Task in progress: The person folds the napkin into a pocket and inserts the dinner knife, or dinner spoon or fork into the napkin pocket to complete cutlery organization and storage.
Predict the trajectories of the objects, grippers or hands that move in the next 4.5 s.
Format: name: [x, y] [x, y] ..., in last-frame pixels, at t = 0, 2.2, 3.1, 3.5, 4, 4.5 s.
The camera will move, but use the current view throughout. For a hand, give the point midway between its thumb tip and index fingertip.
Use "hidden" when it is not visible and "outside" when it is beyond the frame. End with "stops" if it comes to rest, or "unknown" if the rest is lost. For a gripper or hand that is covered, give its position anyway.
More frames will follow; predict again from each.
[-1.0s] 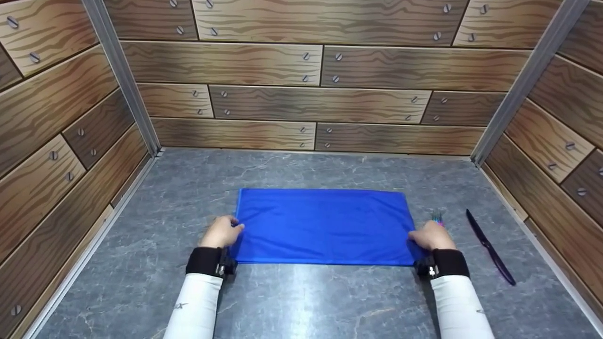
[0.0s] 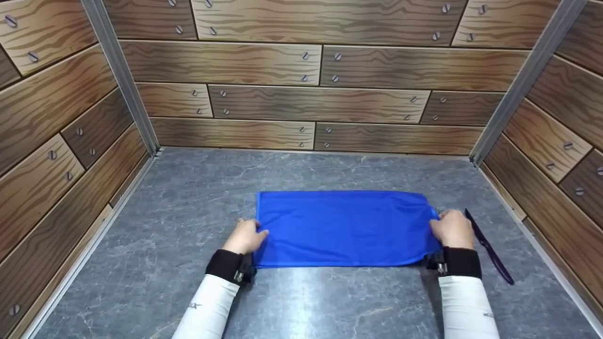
blue cloth napkin: [345, 228] [350, 236] [350, 234] [340, 240] [336, 241] [335, 240]
left hand: [274, 230] [317, 256] [324, 218] [310, 212] [314, 206] unknown

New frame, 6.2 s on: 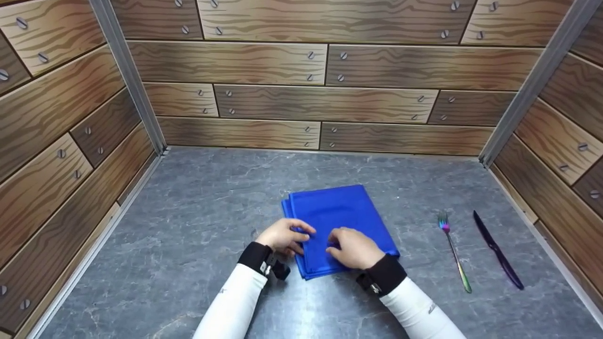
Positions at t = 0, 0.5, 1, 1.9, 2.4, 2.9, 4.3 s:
left hand: [320, 236] [310, 233] [303, 233] [304, 238] [301, 237] [300, 236] [324, 260]
right hand: [334, 250] [326, 249] [319, 252] [315, 275] [311, 277] [315, 276] [382, 221]

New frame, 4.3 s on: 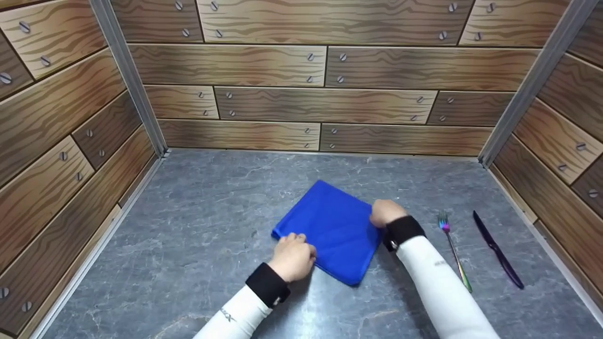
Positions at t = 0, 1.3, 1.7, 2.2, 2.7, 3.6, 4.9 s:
blue cloth napkin: [332, 229] [334, 233] [333, 233] [334, 233] [335, 233] [335, 235] [341, 241]
left hand: [324, 261] [306, 231] [303, 245] [303, 247] [304, 247] [304, 248] [316, 232]
right hand: [382, 221] [322, 230] [313, 264] [339, 290] [346, 297] [395, 226] [369, 217]

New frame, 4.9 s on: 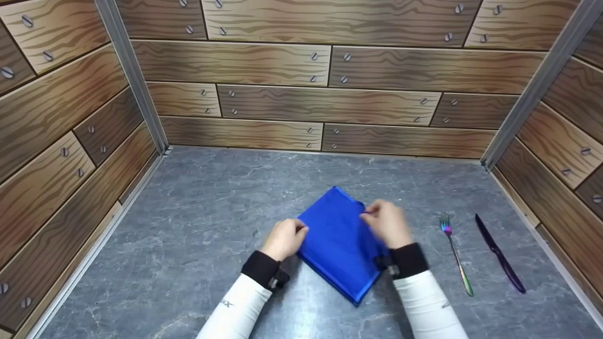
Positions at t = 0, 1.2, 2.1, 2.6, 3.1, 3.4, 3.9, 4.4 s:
left hand: [317, 233] [307, 229] [302, 234] [295, 233] [307, 240] [312, 245] stops
right hand: [370, 218] [330, 259] [326, 260] [326, 259] [327, 256] [325, 230] [339, 209] [341, 209]

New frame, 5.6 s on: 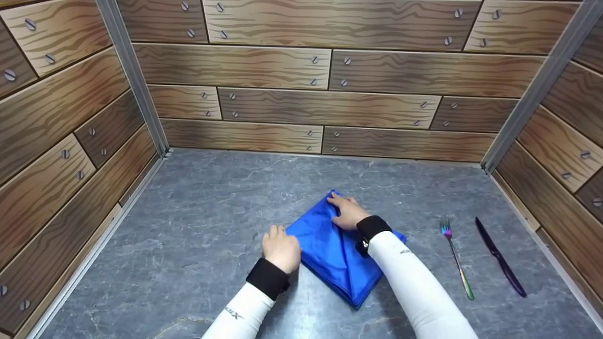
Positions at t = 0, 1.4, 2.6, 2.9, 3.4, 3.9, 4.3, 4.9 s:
blue cloth napkin: [345, 245] [345, 243] [344, 242] [334, 232] [334, 231] [333, 231] [335, 228] [336, 224]
left hand: [306, 249] [296, 240] [301, 249] [296, 246] [295, 245] [295, 243] [300, 240] [307, 242]
right hand: [339, 212] [338, 265] [354, 291] [357, 278] [359, 285] [359, 281] [361, 270] [365, 249]

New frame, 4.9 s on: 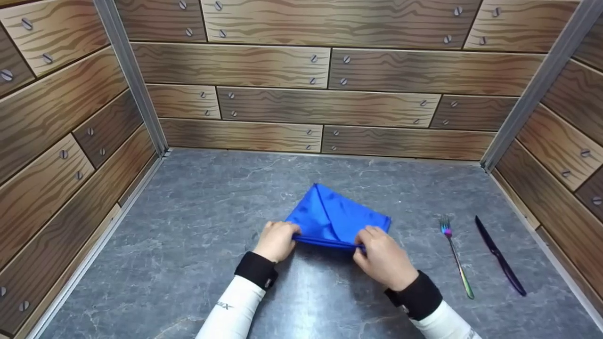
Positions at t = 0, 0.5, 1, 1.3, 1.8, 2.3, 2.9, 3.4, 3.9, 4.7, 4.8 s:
blue cloth napkin: [335, 223] [335, 223] [336, 227] [337, 229] [338, 227] [339, 264] [328, 267] [328, 262] [329, 259] stops
left hand: [307, 241] [300, 226] [300, 219] [299, 218] [298, 215] [292, 218] [299, 224] [299, 215] [298, 218] [297, 233] [299, 251]
right hand: [365, 249] [385, 238] [396, 230] [397, 229] [401, 227] [421, 229] [378, 226] [376, 223] [373, 221] [371, 231] [364, 244]

